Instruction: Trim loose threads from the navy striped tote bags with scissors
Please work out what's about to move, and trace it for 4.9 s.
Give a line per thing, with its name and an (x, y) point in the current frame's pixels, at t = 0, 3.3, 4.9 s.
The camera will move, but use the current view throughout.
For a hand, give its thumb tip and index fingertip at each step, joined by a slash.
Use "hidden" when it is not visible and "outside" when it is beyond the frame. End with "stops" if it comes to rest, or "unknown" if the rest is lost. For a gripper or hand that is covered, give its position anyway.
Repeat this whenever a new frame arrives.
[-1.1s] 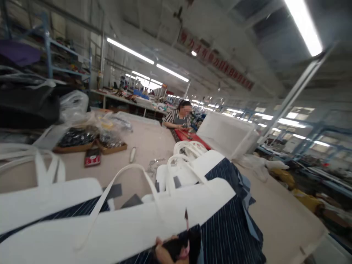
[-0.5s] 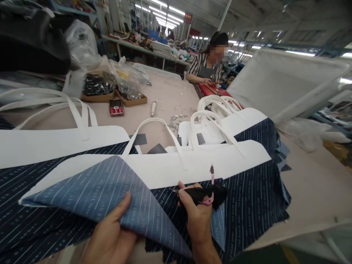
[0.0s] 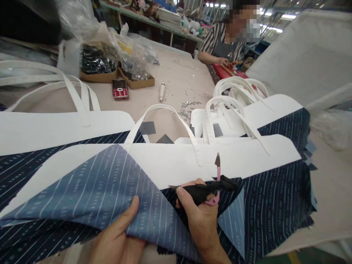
pink scissors wrapped in black cloth: (205, 191) (260, 197) (217, 213)
navy striped tote bag with white top: (113, 198) (49, 151) (49, 151)
navy striped tote bag with white top: (256, 178) (256, 178) (154, 210)
left hand: (144, 196)/(141, 183) (169, 201)/(163, 185) (125, 232)/(105, 198)
right hand: (180, 187)/(180, 197) (237, 186)/(240, 194) (192, 204)/(194, 213)

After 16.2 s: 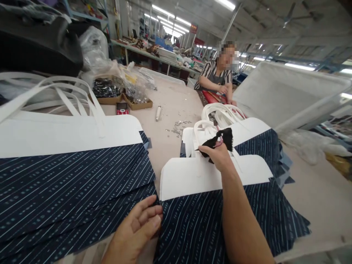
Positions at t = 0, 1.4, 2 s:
pink scissors wrapped in black cloth: (216, 142) (217, 203) (213, 216)
navy striped tote bag with white top: (215, 193) hidden (161, 209)
right hand: (200, 146)/(205, 150) (200, 195)/(204, 203) (191, 208)/(193, 219)

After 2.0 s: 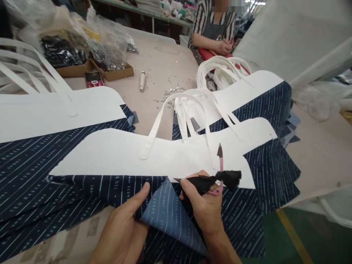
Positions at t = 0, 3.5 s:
pink scissors wrapped in black cloth: (208, 183) (217, 193)
navy striped tote bag with white top: (151, 183) (141, 184)
left hand: (150, 181)/(151, 174) (157, 185)/(153, 176)
right hand: (184, 179)/(186, 189) (191, 184)/(191, 195)

